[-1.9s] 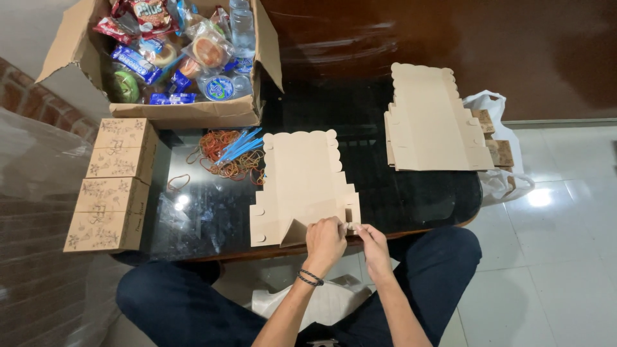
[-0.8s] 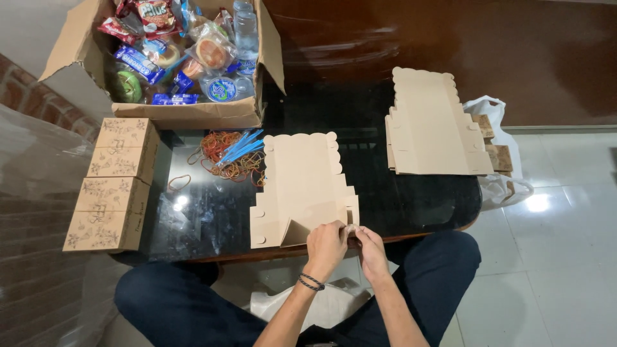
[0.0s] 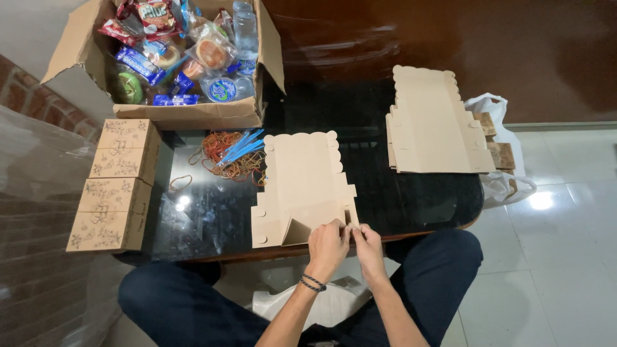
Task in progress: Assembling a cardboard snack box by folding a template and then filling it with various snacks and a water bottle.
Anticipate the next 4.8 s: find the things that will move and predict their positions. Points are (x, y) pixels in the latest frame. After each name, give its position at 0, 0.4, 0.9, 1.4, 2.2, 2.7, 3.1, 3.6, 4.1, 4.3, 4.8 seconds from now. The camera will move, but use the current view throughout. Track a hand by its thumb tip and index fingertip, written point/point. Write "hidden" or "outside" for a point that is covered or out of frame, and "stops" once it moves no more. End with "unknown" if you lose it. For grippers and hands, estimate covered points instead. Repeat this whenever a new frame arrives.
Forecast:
brown cardboard snack box template with scalloped lid: (305, 192) (304, 191) (304, 191) (305, 191) (303, 191) (309, 190) (312, 191) (315, 188) (324, 184) stops
left hand: (346, 229)/(342, 234) (342, 229)/(341, 235) (343, 234)/(343, 224) (347, 235)/(344, 223) (342, 238)/(336, 225) (308, 251)/(308, 234) (278, 249)/(255, 240) (279, 246)/(263, 235) (293, 236)/(294, 238) (300, 238)/(302, 239) (316, 231)/(317, 236)
right hand: (353, 227)/(347, 233) (355, 224)/(345, 229) (352, 223)/(349, 236) (357, 224)/(355, 227) (347, 227)/(350, 235) (356, 224)/(361, 229) (349, 217)/(370, 216) (296, 248)/(295, 233) (319, 238)/(315, 232) (318, 241)/(316, 234) (322, 239)/(319, 225)

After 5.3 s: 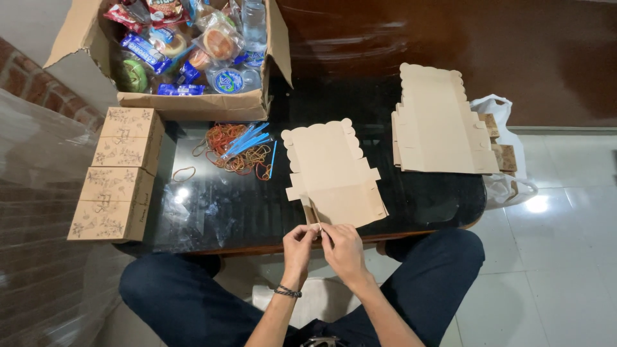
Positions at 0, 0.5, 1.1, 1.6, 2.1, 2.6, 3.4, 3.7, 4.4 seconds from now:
brown cardboard snack box template with scalloped lid: (329, 179) (328, 180) (337, 183) (338, 186) (338, 185) (340, 185) (312, 192) stops
left hand: (319, 229)/(321, 231) (319, 229)/(322, 230) (319, 225)/(318, 233) (315, 229)/(306, 217) (314, 224)/(310, 224) (319, 230)/(314, 240) (284, 242)/(280, 248) (295, 225)/(264, 227) (272, 192)/(272, 185)
right hand: (322, 232)/(317, 224) (325, 231)/(321, 225) (326, 229)/(322, 230) (326, 230)/(325, 236) (326, 231)/(325, 237) (331, 221)/(335, 222) (354, 231)/(358, 238) (344, 224)/(372, 209) (341, 215)/(368, 195)

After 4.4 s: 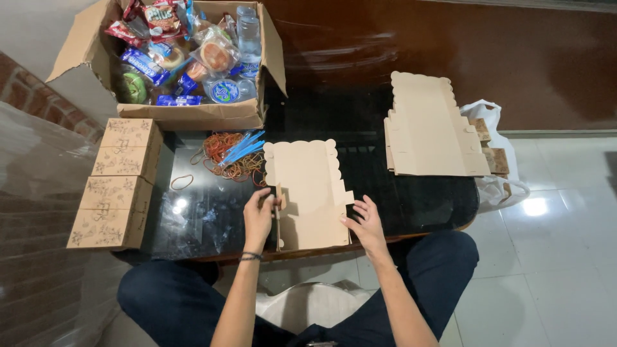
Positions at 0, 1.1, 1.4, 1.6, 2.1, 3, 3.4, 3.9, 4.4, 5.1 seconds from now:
left hand: (271, 197)/(270, 191) (284, 185)/(284, 182) (278, 185)/(280, 184) (277, 185)/(281, 186) (280, 188)/(280, 181) (352, 212)/(342, 208) (341, 210)/(345, 210) (339, 210)/(342, 212) (332, 205)/(333, 204) (326, 198)/(327, 196)
right hand: (339, 219)/(365, 198) (354, 226)/(346, 201) (352, 225)/(350, 200) (351, 225)/(349, 198) (344, 224)/(350, 199) (341, 219)/(340, 202) (343, 217)/(346, 202) (352, 213)/(348, 215) stops

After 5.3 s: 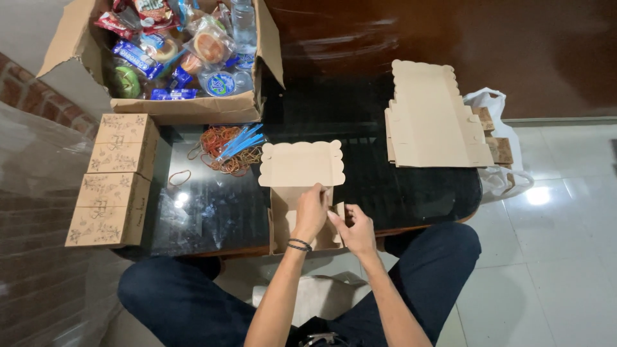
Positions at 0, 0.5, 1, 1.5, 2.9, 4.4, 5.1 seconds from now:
brown cardboard snack box template with scalloped lid: (305, 193) (302, 196) (304, 199) (301, 198) (301, 200) (310, 197) (320, 189)
left hand: (325, 196)/(326, 194) (324, 192)/(326, 192) (335, 211)/(336, 212) (329, 209)/(330, 210) (332, 207)/(333, 206) (333, 219)/(334, 215) (287, 217)/(281, 209)
right hand: (325, 216)/(339, 211) (342, 220)/(343, 224) (344, 208)/(340, 211) (342, 205)/(337, 209) (340, 211)/(334, 212) (346, 207)/(348, 223) (341, 195)/(346, 197)

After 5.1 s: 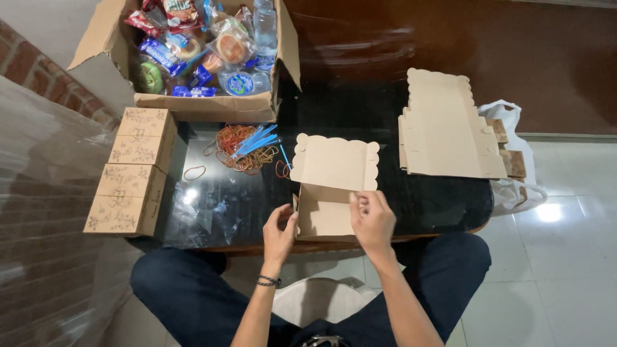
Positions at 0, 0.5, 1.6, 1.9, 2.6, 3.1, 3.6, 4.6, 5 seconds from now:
left hand: (297, 215)/(291, 207) (289, 216)/(293, 204) (295, 211)/(300, 215) (296, 210)/(301, 215) (296, 209)/(301, 213) (298, 210)/(302, 216) (296, 203)/(299, 202) (300, 207)/(293, 193) (301, 209)/(299, 215)
right hand: (352, 196)/(357, 198) (301, 194)/(299, 197) (307, 211)/(305, 208) (309, 209)/(306, 207) (309, 207)/(305, 209) (308, 207)/(305, 204) (306, 210)/(303, 204) (309, 211)/(306, 214) (309, 214)/(307, 216)

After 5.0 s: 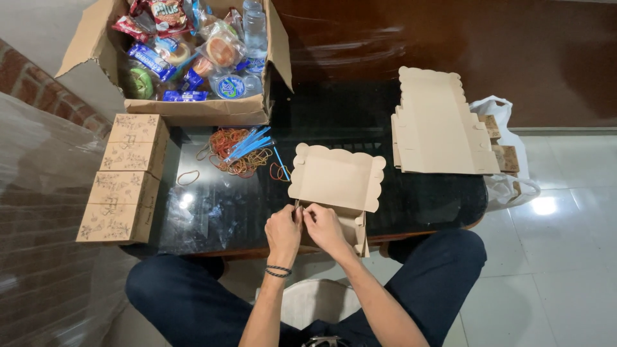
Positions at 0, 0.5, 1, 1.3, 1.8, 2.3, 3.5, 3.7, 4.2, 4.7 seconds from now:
brown cardboard snack box template with scalloped lid: (333, 200) (323, 200) (324, 201) (320, 206) (319, 217) (319, 218) (318, 224) (315, 223) (321, 208) (324, 207)
left hand: (297, 211)/(296, 216) (294, 211)/(287, 215) (292, 178)/(282, 159) (281, 178)/(291, 166) (277, 186)/(288, 187) (273, 190)/(287, 188) (279, 193)/(284, 186) (278, 190)/(282, 185) (285, 187)/(280, 169) (278, 187)/(282, 183)
right hand: (306, 215)/(304, 217) (356, 190)/(365, 180) (353, 173)/(355, 158) (352, 176)/(343, 165) (351, 180)/(343, 185) (354, 184)/(342, 185) (310, 190)/(313, 193) (334, 190)/(336, 193) (346, 171)/(350, 170) (304, 192)/(306, 200)

